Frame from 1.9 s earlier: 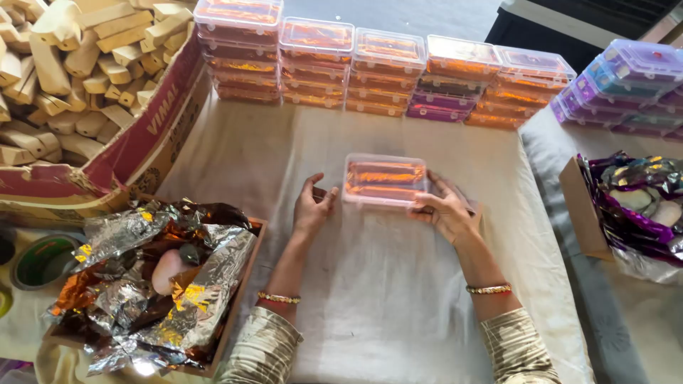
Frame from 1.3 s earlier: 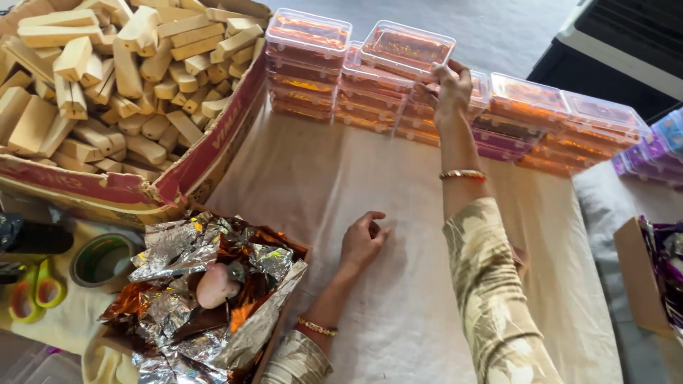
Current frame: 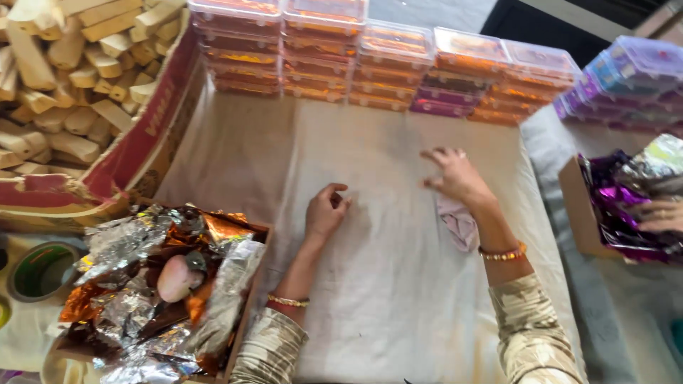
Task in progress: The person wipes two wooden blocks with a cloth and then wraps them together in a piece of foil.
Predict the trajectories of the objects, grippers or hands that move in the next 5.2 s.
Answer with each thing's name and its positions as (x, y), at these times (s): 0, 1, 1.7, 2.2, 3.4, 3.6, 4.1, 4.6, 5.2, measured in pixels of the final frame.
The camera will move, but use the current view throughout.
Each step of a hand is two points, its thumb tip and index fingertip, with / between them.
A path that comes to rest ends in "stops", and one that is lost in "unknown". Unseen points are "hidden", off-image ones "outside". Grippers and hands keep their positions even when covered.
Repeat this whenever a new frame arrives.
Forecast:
pink cloth: (457, 224) (456, 206) (453, 203) (448, 208) (453, 213) (454, 213) (455, 213) (453, 213) (463, 227)
wooden block: hidden hidden hidden hidden (153, 69) (128, 68) (67, 69) (134, 20) (393, 241)
wooden block: (30, 11) (30, 11) (30, 11) (30, 11) (30, 11) (30, 11) (55, 21) outside (418, 231)
left hand: (350, 199)/(345, 189) (377, 261)/(375, 229) (202, 166)/(203, 135) (136, 93)/(117, 49) (138, 80)/(130, 46) (109, 80)/(107, 61) (59, 57)/(39, 29) (101, 20)/(84, 9) (381, 220)/(387, 215)
right hand: (424, 180)/(424, 151) (441, 216)/(447, 189) (446, 218)/(450, 192) (450, 230)/(451, 202) (456, 234)/(456, 204) (456, 234)/(457, 205) (455, 234)/(457, 203) (452, 233)/(454, 202) (409, 246)/(430, 207)

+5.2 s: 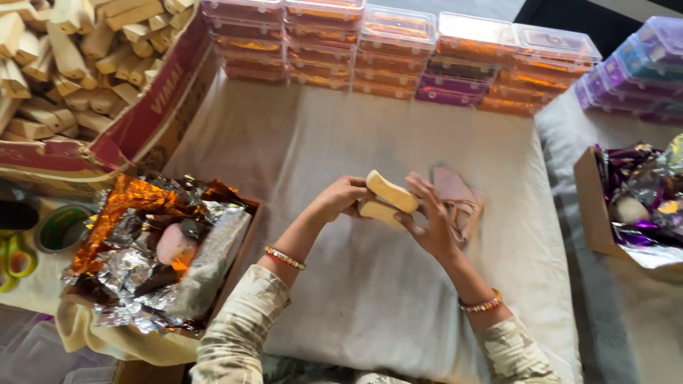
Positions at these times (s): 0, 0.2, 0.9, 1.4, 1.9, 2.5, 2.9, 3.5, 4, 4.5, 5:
pink cloth: (457, 201) (457, 201) (457, 201) (443, 184) (355, 173) (408, 155) (405, 161) (377, 159) (366, 178) (385, 165) (359, 173)
wooden block: (382, 212) (378, 210) (367, 195) (368, 192) (369, 190) (371, 188) (376, 194) (370, 205) (353, 171) (371, 191) (380, 196)
wooden block: (392, 191) (391, 192) (363, 169) (352, 159) (378, 155) (366, 140) (371, 130) stops
left hand: (373, 193)/(379, 189) (360, 188)/(368, 180) (355, 203)/(359, 162) (356, 200)/(353, 152) (352, 205)/(346, 145) (353, 199)/(358, 166) (372, 209)/(376, 183) (372, 186)/(388, 179) (351, 167)/(350, 146) (368, 179)/(376, 179) (363, 179)/(372, 165)
right hand: (396, 216)/(415, 176) (396, 211)/(398, 187) (383, 208)/(381, 170) (434, 230)/(431, 195) (372, 191)/(347, 170) (412, 181)/(406, 162) (411, 180)/(406, 158) (376, 193)/(371, 162) (364, 200)/(374, 169) (392, 186)/(396, 162) (364, 203)/(360, 178)

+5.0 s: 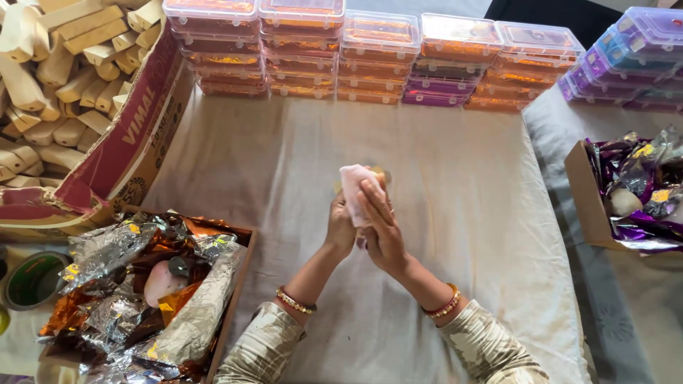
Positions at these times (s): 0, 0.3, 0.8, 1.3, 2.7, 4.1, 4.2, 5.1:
pink cloth: (355, 190) (397, 177) (376, 184) (357, 201) (364, 186) (346, 218) (365, 195) (408, 181)
wooden block: (378, 209) (383, 212) (362, 190) (338, 187) (348, 187) (314, 173) (315, 174) (318, 185)
wooden block: (375, 173) (375, 173) (375, 173) (375, 173) (375, 173) (375, 173) (375, 173) (368, 188)
left hand: (359, 192)/(367, 176) (394, 213)/(393, 186) (366, 194)/(365, 172) (333, 184)/(344, 181) (361, 191)/(365, 171) (313, 165)/(311, 156) (319, 168)/(306, 153) (356, 209)/(356, 176)
right hand: (363, 219)/(356, 194) (397, 209)/(405, 178) (373, 206)/(381, 178) (359, 219)/(365, 189) (376, 207)/(374, 179) (354, 220)/(348, 198) (373, 205)/(368, 183) (414, 173)/(421, 169)

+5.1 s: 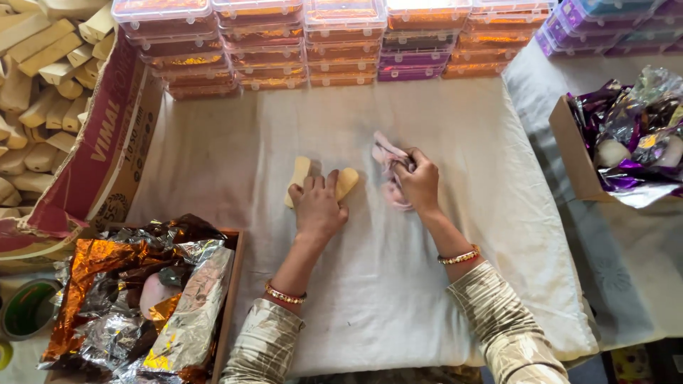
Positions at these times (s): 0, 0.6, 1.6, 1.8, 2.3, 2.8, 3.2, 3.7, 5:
pink cloth: (388, 169) (373, 188) (343, 200) (345, 197) (364, 187) (362, 197) (349, 179) (385, 166) (346, 211)
wooden block: (343, 185) (314, 203) (314, 203) (314, 203) hidden hidden hidden (349, 193) (334, 176)
left hand: (339, 205)/(334, 171) (356, 195)/(355, 192) (339, 188)/(351, 182) (330, 184)/(349, 181) (363, 201)/(336, 158) (346, 191)/(351, 180) (324, 179)/(330, 163) (342, 207)/(343, 196) (339, 182)/(321, 168)
right hand: (393, 160)/(399, 155) (386, 165)/(386, 160) (355, 217)/(352, 209) (365, 210)/(349, 199) (374, 183)/(375, 172) (363, 195)/(365, 183) (365, 190)/(368, 178) (390, 168)/(394, 153) (353, 218)/(346, 208)

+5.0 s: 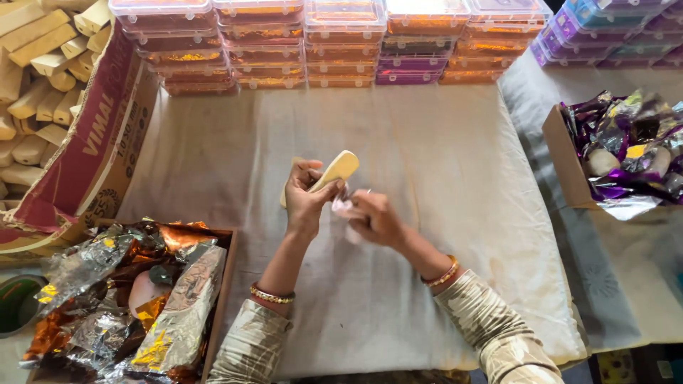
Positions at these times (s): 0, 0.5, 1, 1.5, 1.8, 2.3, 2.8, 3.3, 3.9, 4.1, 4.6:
pink cloth: (346, 209) (355, 186) (398, 161) (353, 193) (354, 189) (335, 210) (376, 171) (343, 198) (363, 181) (338, 204) (350, 189)
wooden block: (334, 174) (342, 188) (375, 195) (322, 186) (348, 202) (321, 181) (365, 208) (346, 188) (343, 190) (333, 179) (332, 191)
left hand: (339, 181)/(322, 165) (343, 183)/(336, 169) (376, 198)/(376, 176) (324, 175)/(309, 164) (332, 181)/(347, 168) (303, 171)/(309, 151) (369, 194)/(364, 170) (335, 176)/(346, 163) (334, 178)/(331, 156) (318, 174)/(330, 160) (318, 173)/(332, 172)
right hand: (352, 217)/(346, 207) (359, 204)/(365, 190) (392, 167)/(403, 165) (350, 206)/(352, 201) (352, 200)/(359, 188) (340, 225)/(333, 217) (375, 176)/(376, 170) (348, 211)/(346, 202) (360, 193)/(366, 185) (344, 219)/(338, 209) (352, 206)/(353, 187)

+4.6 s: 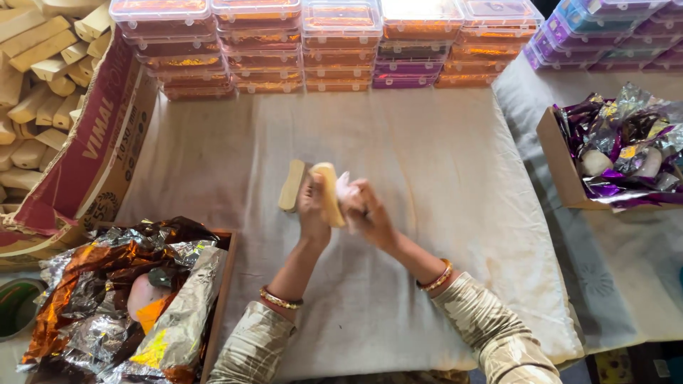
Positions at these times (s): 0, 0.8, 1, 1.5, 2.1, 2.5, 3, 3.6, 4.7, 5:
pink cloth: (347, 192) (334, 201) (361, 179) (334, 213) (365, 178) (364, 186) (330, 212) (332, 221) (374, 167) (342, 202)
wooden block: (329, 194) (313, 193) (326, 186) (320, 178) (344, 196) (354, 208) (330, 179) (317, 182) (359, 208) (323, 192)
left hand: (315, 177)/(329, 175) (299, 175)/(296, 167) (313, 177)/(299, 175) (311, 179)/(318, 164) (345, 189)/(342, 170) (347, 187)/(361, 193) (309, 179)/(327, 168) (307, 175)/(306, 155) (364, 197)/(369, 185) (314, 179)/(318, 166)
right hand: (349, 209)/(350, 190) (332, 219)/(336, 197) (358, 192)/(367, 179) (338, 222)/(334, 211) (361, 199)/(367, 183) (368, 197)/(369, 187) (340, 223)/(333, 214) (336, 232)/(332, 219) (378, 180)/(376, 172) (343, 215)/(344, 199)

